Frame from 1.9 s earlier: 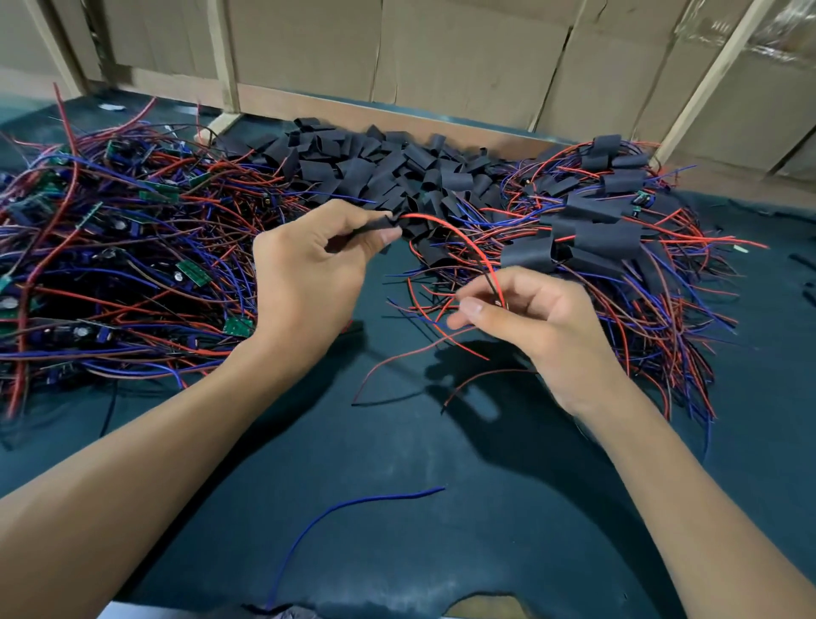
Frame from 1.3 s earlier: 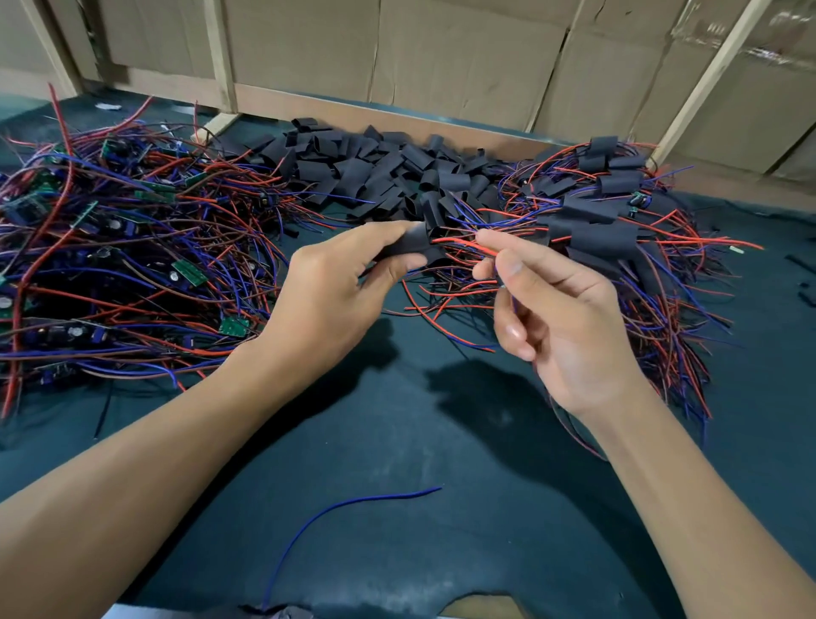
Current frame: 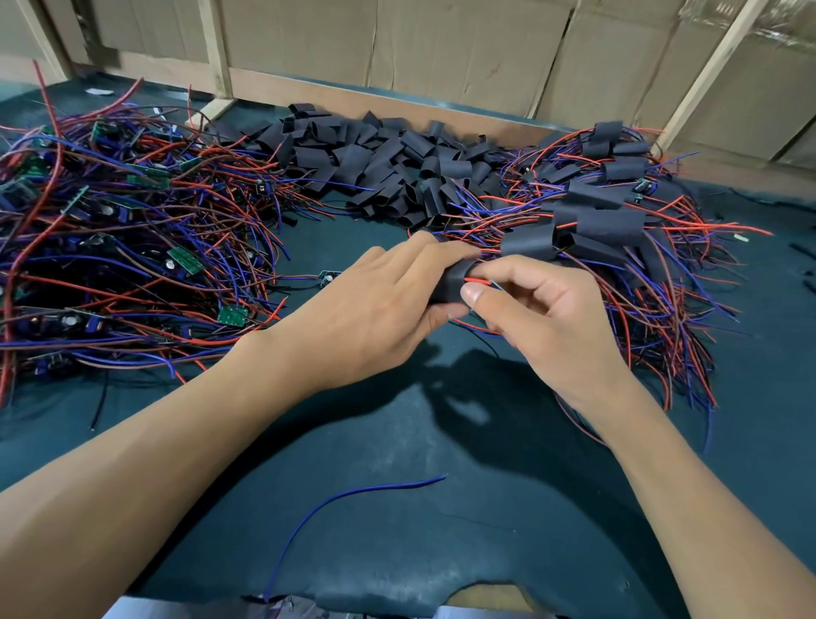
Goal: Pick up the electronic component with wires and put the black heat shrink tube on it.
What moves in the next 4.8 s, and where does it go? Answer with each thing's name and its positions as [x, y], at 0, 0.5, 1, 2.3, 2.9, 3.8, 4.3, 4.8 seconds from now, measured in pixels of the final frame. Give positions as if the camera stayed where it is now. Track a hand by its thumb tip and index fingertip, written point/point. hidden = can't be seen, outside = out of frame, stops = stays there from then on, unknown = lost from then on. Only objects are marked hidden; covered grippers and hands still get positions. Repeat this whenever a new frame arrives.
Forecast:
small circuit board with red and blue wires: [491, 286] [502, 303] [506, 293] [494, 298] [501, 284] [496, 280] [504, 285] [511, 287]
black heat shrink tube: [453, 281] [457, 304] [459, 298] [446, 311] [437, 274] [440, 274] [448, 285] [455, 296]
left hand: [461, 303]/[465, 248] [469, 325]/[464, 286] [459, 309]/[473, 263] [457, 313]/[451, 293] [432, 291]/[447, 244] [437, 292]/[454, 241] [447, 303]/[463, 252] [449, 311]/[482, 264]
right hand: [466, 289]/[460, 289] [473, 305]/[467, 311] [480, 295]/[482, 305] [457, 282]/[469, 306] [467, 271]/[460, 279] [458, 279]/[473, 267] [466, 289]/[465, 276] [469, 291]/[467, 282]

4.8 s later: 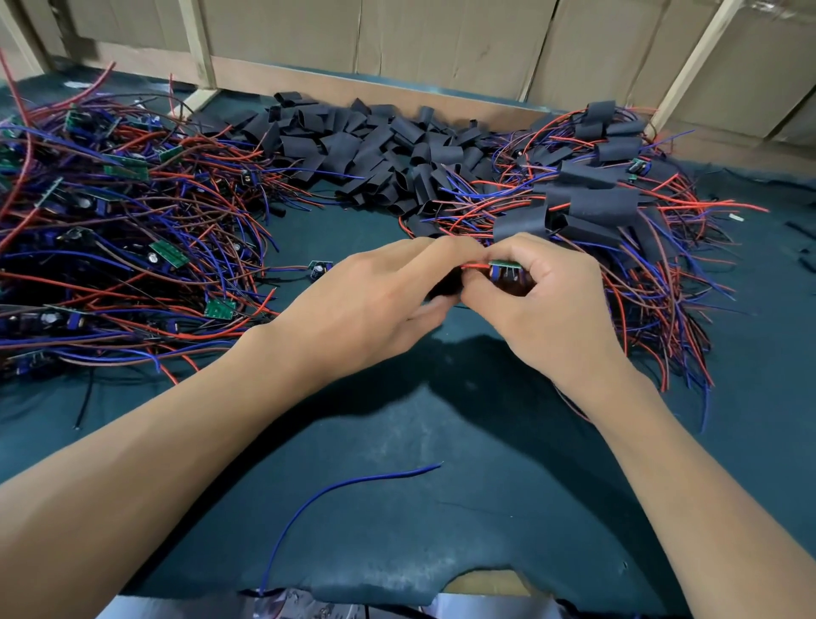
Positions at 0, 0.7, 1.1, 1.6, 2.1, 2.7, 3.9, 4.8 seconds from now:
small circuit board with red and blue wires: [505, 272] [512, 264] [494, 275] [477, 248] [465, 250] [454, 270] [460, 271] [452, 272]
black heat shrink tube: [447, 282] [443, 293] [429, 301] [417, 279] [413, 275] [424, 280] [428, 278] [438, 279]
left hand: [442, 298]/[474, 248] [452, 295]/[460, 271] [436, 299]/[436, 285] [426, 285]/[434, 269] [421, 280]/[431, 255] [432, 293]/[444, 257] [441, 294]/[443, 236] [446, 296]/[448, 240]
right hand: [462, 277]/[459, 268] [474, 274]/[492, 294] [454, 277]/[451, 279] [486, 249]/[466, 214] [481, 250]/[475, 247] [461, 267]/[458, 270] [471, 262]/[469, 276] [461, 275]/[462, 270]

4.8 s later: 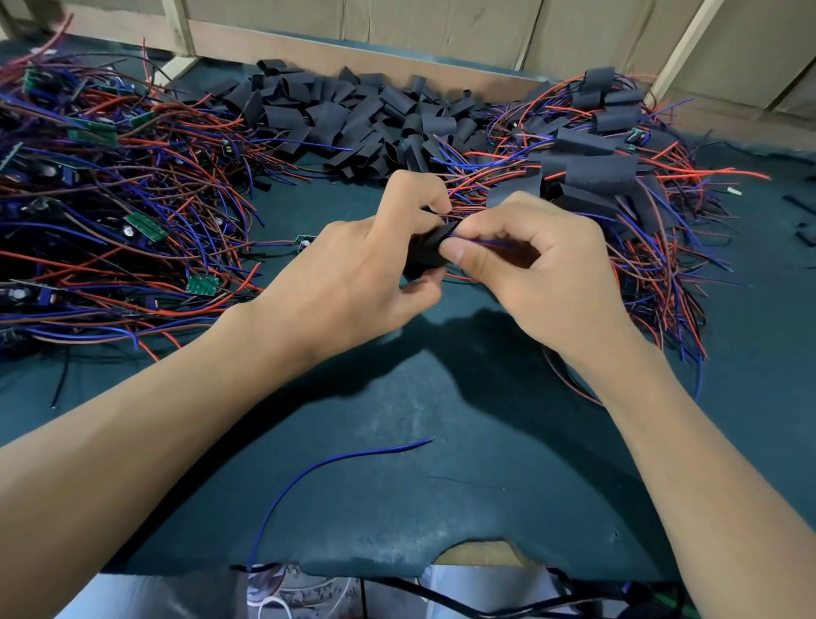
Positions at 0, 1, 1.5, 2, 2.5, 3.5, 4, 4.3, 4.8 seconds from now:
small circuit board with red and blue wires: [444, 243] [514, 166] [581, 172] [604, 173] [616, 190] stops
black heat shrink tube: [428, 249] [510, 162] [581, 172] [604, 173] [616, 190] stops
small circuit board with red and blue wires: [305, 243] hidden hidden hidden [408, 198] [479, 193] [483, 191] [477, 196] [462, 209]
left hand: [437, 268]/[439, 208] [380, 205]/[368, 162] [336, 237]/[326, 228] [348, 253]/[358, 214] [419, 210]/[421, 129] [421, 216]/[432, 205] [365, 182]/[367, 152] [373, 207]/[368, 177] [381, 204]/[390, 149]
right hand: [453, 247]/[454, 242] [557, 169]/[566, 155] [611, 187]/[595, 151] [613, 173]/[610, 159] [441, 258]/[430, 234] [475, 211]/[455, 193] [481, 204]/[464, 187] [478, 206]/[460, 188] [463, 211]/[450, 214]

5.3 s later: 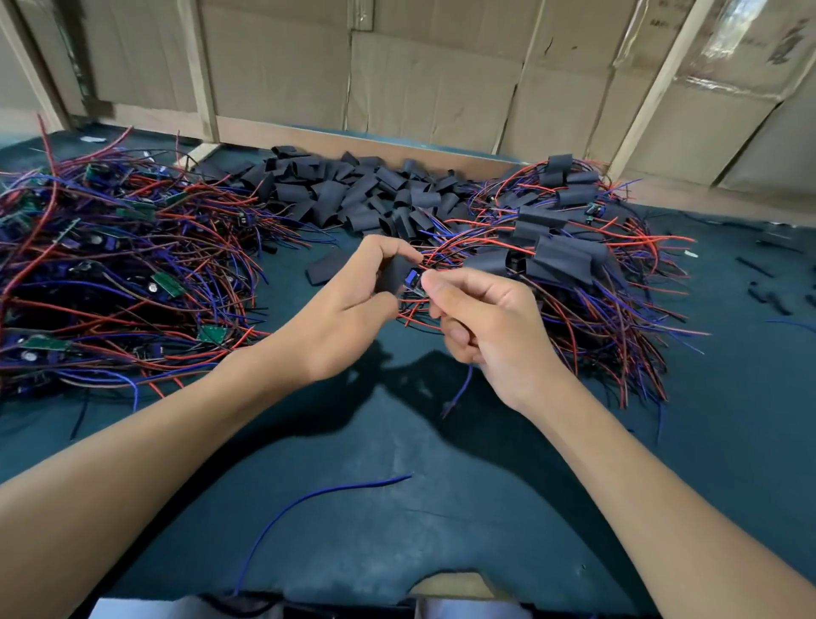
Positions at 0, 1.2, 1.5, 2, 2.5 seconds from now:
small circuit board with red and blue wires: [414, 278] [412, 298] [414, 301] [422, 312] [415, 305]
black heat shrink tube: [394, 274] [401, 301] [404, 302] [412, 316] [401, 306]
left hand: [386, 304]/[420, 259] [420, 311]/[437, 254] [415, 316]/[442, 255] [416, 327]/[444, 270] [416, 329]/[439, 233]
right hand: [427, 280]/[421, 294] [421, 294]/[435, 308] [423, 301]/[425, 308] [416, 311]/[427, 322] [408, 310]/[404, 288]

